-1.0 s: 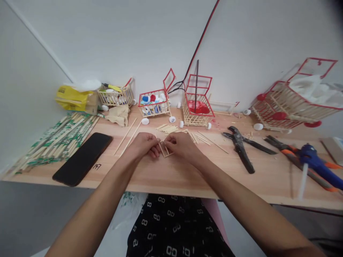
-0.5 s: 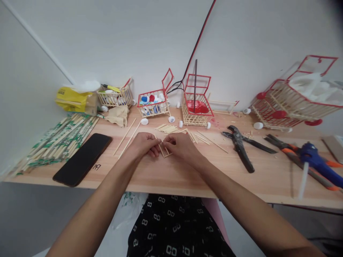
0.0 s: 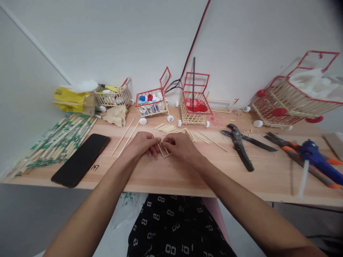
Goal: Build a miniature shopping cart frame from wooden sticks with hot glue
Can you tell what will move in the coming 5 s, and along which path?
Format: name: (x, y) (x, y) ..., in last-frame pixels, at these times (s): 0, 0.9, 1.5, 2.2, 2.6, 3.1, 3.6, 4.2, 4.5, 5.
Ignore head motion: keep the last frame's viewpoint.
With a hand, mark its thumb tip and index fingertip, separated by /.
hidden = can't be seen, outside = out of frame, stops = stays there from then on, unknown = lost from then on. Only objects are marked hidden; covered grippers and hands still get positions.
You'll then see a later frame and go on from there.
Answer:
rectangular wooden stick frame: (174, 143) (176, 143) (177, 143) (177, 142) (177, 143) (177, 143) (177, 143) (154, 136) (146, 139) (177, 145)
left hand: (162, 139)/(159, 145) (166, 141)/(161, 147) (167, 142)/(162, 148) (167, 142)/(163, 146) (166, 143)/(162, 147) (167, 142)/(163, 147) (168, 143)/(161, 147) (140, 140)/(134, 147) (131, 144)/(121, 152) (159, 143)/(150, 150)
right hand: (165, 144)/(164, 146) (166, 144)/(166, 147) (166, 144)/(167, 147) (171, 143)/(170, 145) (170, 144)/(169, 146) (169, 144)/(168, 147) (170, 145)/(168, 147) (192, 121)/(188, 123) (187, 124)/(185, 129) (190, 125)/(188, 134)

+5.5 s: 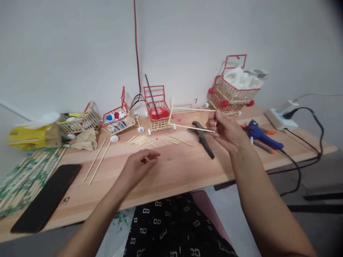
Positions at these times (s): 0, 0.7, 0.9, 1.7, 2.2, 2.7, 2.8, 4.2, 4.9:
rectangular wooden stick frame: (193, 120) (227, 119) (196, 129) (162, 141) (163, 143) (162, 145) (164, 145) (164, 146) (166, 143)
left hand: (157, 160)/(159, 156) (157, 146)/(159, 143) (162, 140)/(167, 139) (145, 136)/(147, 143) (147, 137)/(148, 145) (146, 138)/(148, 145) (148, 138)/(149, 146) (147, 142)/(149, 148) (150, 141)/(151, 148)
right hand: (215, 111)/(211, 119) (266, 114)/(255, 124) (226, 121)/(220, 131) (183, 130)/(176, 134) (180, 135)/(178, 141) (180, 137)/(180, 146) (181, 136)/(180, 144) (181, 137)/(179, 144) (152, 142)/(153, 144)

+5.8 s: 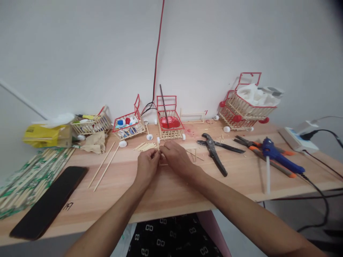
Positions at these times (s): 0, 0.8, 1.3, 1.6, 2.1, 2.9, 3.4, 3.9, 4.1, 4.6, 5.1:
rectangular wooden stick frame: (177, 157) (178, 157) (172, 150) (169, 148) (168, 149) (173, 139) (169, 139) (171, 137) (169, 139) (166, 140) (165, 141)
left hand: (159, 152)/(160, 161) (160, 152)/(163, 160) (156, 148)/(157, 155) (155, 147)/(155, 153) (152, 145)/(153, 152) (158, 150)/(159, 146) (155, 148)/(154, 147) (153, 128)/(155, 131) (156, 128)/(157, 131) (151, 132)/(154, 134) (149, 133)/(152, 134)
right hand: (161, 151)/(162, 154) (162, 151)/(163, 154) (188, 129)/(182, 128) (184, 132)/(182, 142) (183, 133)/(184, 144) (189, 128)/(184, 133) (186, 130)/(182, 137) (190, 127)/(185, 135) (187, 128)/(183, 136) (185, 127)/(179, 139) (185, 126)/(183, 138)

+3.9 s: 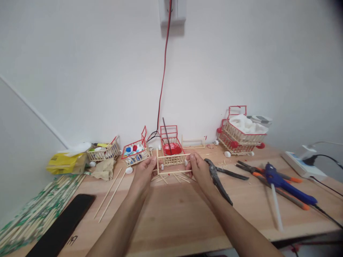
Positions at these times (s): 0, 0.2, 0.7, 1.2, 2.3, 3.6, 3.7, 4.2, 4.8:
rectangular wooden stick frame: (174, 164) (173, 166) (170, 168) (168, 169) (175, 173) (180, 178) stops
left hand: (158, 157)/(160, 159) (161, 157)/(162, 159) (156, 160)/(159, 161) (154, 161)/(157, 161) (162, 167)/(161, 164) (167, 171)/(165, 171) (167, 171)/(165, 171) (165, 170)/(162, 168) (165, 169)/(165, 175)
right hand: (190, 155)/(187, 162) (188, 156)/(185, 163) (186, 155)/(181, 166) (186, 154)/(185, 165) (165, 167)/(163, 166) (165, 173)/(167, 175) (165, 173)/(167, 175) (167, 169)/(167, 169) (166, 172)/(166, 172)

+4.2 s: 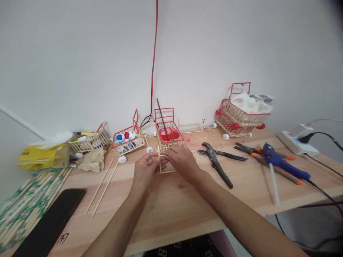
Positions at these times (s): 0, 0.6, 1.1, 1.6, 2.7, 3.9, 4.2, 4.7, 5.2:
rectangular wooden stick frame: (178, 161) (178, 162) (179, 163) (169, 154) (169, 154) (169, 153) (173, 157) (179, 164) (179, 166)
left hand: (163, 157)/(158, 155) (162, 157)/(162, 163) (164, 158)/(164, 162) (152, 151)/(153, 155) (153, 150)/(155, 155) (151, 150)/(154, 152) (158, 154)/(160, 157) (162, 159)/(165, 164) (161, 161)/(164, 171)
right hand: (165, 156)/(164, 156) (163, 159)/(163, 159) (163, 159)/(164, 163) (189, 135)/(183, 143) (185, 137)/(183, 147) (187, 136)/(182, 147) (169, 150)/(166, 146) (164, 159)/(165, 161) (163, 162)/(165, 165)

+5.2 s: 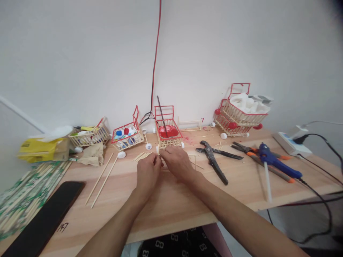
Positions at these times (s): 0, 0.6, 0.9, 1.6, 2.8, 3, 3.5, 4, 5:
rectangular wooden stick frame: (177, 162) (176, 161) (171, 153) (167, 157) (153, 193) (150, 195) (150, 193) (153, 193) (147, 188)
left hand: (159, 156)/(162, 166) (161, 155)/(163, 163) (157, 151)/(158, 155) (152, 151)/(153, 157) (136, 209)/(139, 190) (131, 214)/(131, 191) (130, 211)/(133, 191) (132, 205)/(137, 188) (120, 201)/(129, 184)
right hand: (161, 158)/(163, 161) (162, 155)/(163, 157) (187, 133)/(183, 138) (179, 141)/(179, 152) (170, 187)/(162, 174) (170, 188)/(163, 172) (170, 198)/(166, 180) (167, 190)/(162, 176) (205, 199)/(190, 195)

